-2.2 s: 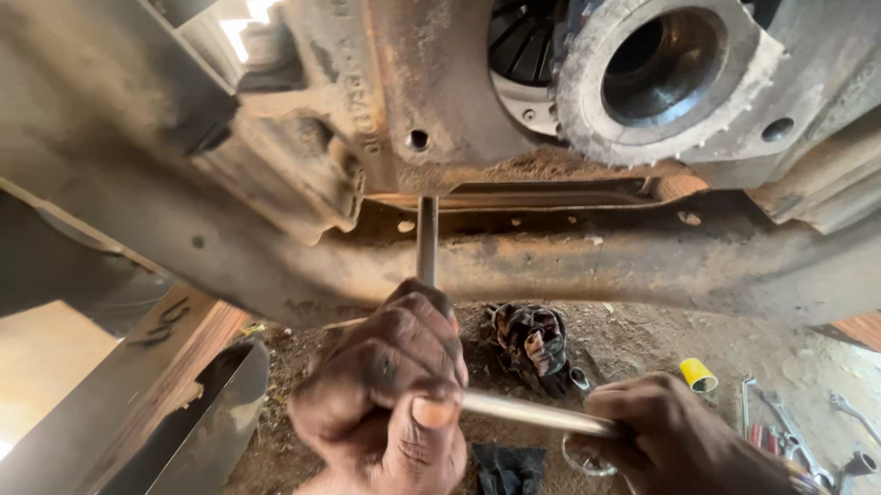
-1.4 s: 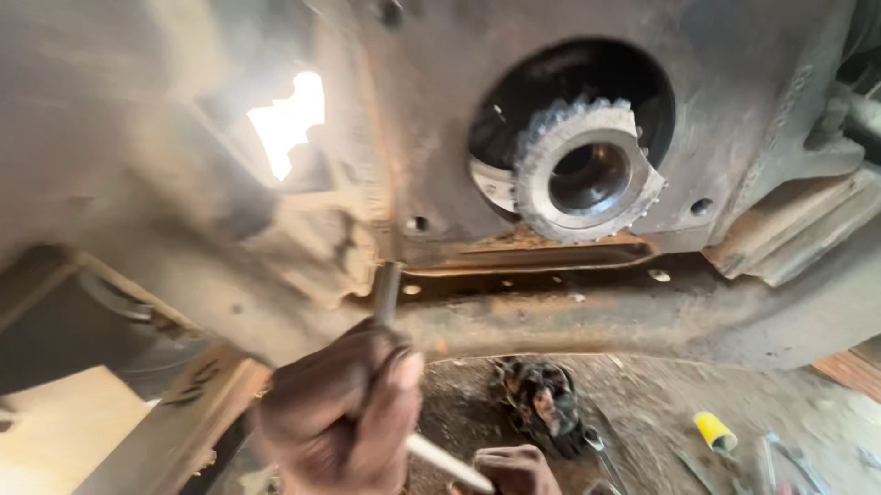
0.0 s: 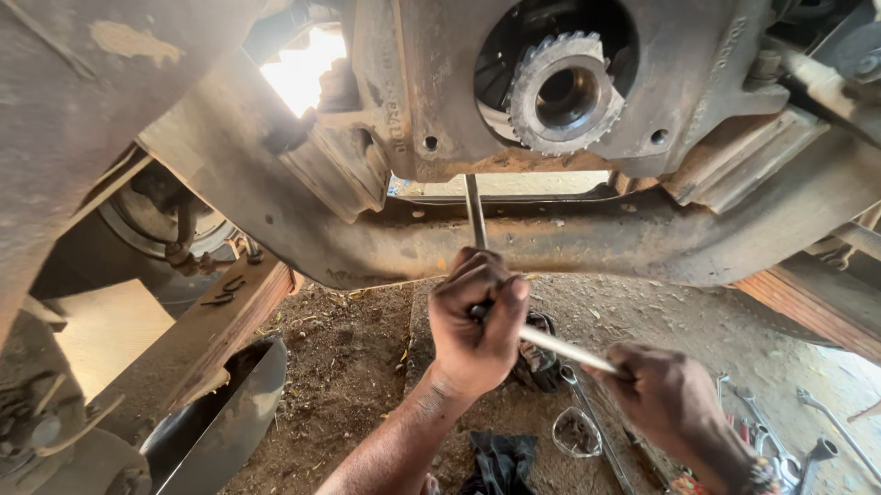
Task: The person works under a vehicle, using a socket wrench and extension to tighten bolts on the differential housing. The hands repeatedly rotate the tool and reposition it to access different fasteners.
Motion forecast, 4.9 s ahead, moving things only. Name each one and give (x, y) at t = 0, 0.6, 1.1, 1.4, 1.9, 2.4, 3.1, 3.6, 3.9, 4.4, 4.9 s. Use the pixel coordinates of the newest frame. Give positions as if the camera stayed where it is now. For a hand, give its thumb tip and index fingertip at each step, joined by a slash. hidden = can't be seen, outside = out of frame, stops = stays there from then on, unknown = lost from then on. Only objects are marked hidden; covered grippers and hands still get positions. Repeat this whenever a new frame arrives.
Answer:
steel sliding T-handle socket wrench with extension: (485, 311) (457, 264) (443, 285) (425, 293) (430, 278) (419, 281) (453, 286) (733, 366) (756, 299) (669, 290) (647, 326)
left hand: (514, 279)/(499, 313) (501, 244)/(472, 285) (497, 247)/(450, 280) (465, 264)/(448, 299) (481, 239)/(458, 276) (493, 245)/(452, 270) (393, 297)/(414, 272) (402, 167)/(340, 116) (394, 167)/(344, 120) (395, 166)/(341, 121) (401, 181)/(340, 126)
right hand: (602, 375)/(604, 374) (476, 346)/(495, 359) (443, 356)/(445, 366) (447, 377)/(453, 391) (445, 367)/(443, 376) (405, 352)/(411, 341) (446, 283)/(447, 244) (710, 355)/(732, 343) (723, 289)/(737, 272) (633, 286)/(648, 261) (613, 319)/(652, 277)

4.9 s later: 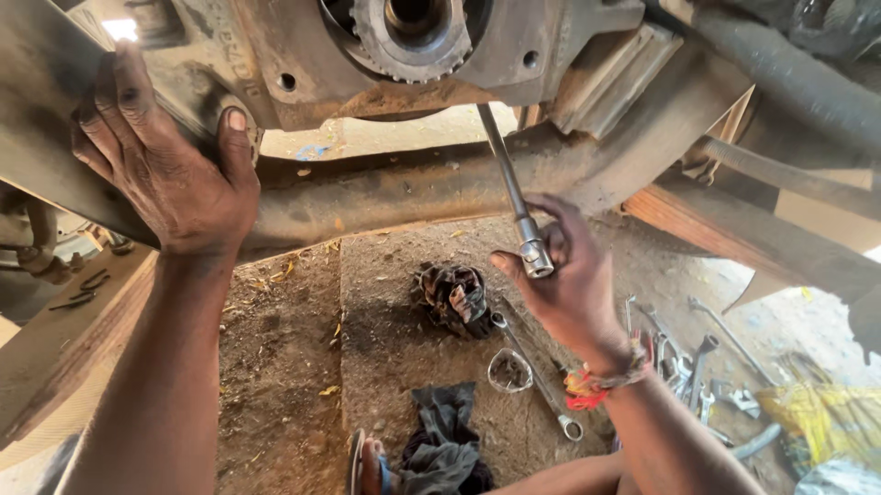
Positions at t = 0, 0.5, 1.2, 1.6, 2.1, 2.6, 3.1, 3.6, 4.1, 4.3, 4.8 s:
steel sliding T-handle socket wrench with extension: (533, 250) (537, 237) (551, 214) (553, 206) (539, 186) (552, 223) (537, 216) (556, 209) (548, 218) (550, 208) (537, 210)
left hand: (230, 120)/(123, 53) (420, 203)/(350, 127) (574, 193)/(522, 146) (579, 201)/(539, 123) (591, 295)/(607, 268) (460, 354)/(488, 353) outside (535, 366)/(529, 349) (246, 112)/(222, 75) (385, 48)/outside (561, 340)/(541, 311)
right hand: (499, 249)/(533, 200) (565, 278)/(576, 296) (591, 244)/(629, 169) (570, 213)/(560, 160) (528, 182)/(541, 131) (530, 142)/(518, 101) (517, 195)/(550, 129) (528, 174)/(575, 114) (517, 210)/(530, 159) (511, 199)/(557, 112) (503, 183)/(540, 101)

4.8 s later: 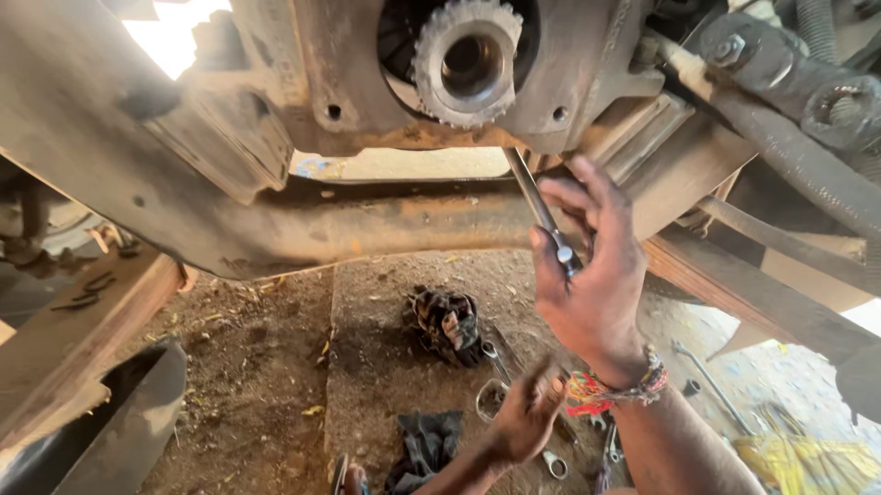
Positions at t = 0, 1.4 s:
steel sliding T-handle socket wrench with extension: (566, 257) (598, 262)
left hand: (571, 383)/(550, 350) (569, 393)/(525, 340)
right hand: (547, 232)/(594, 165) (577, 232)/(596, 180)

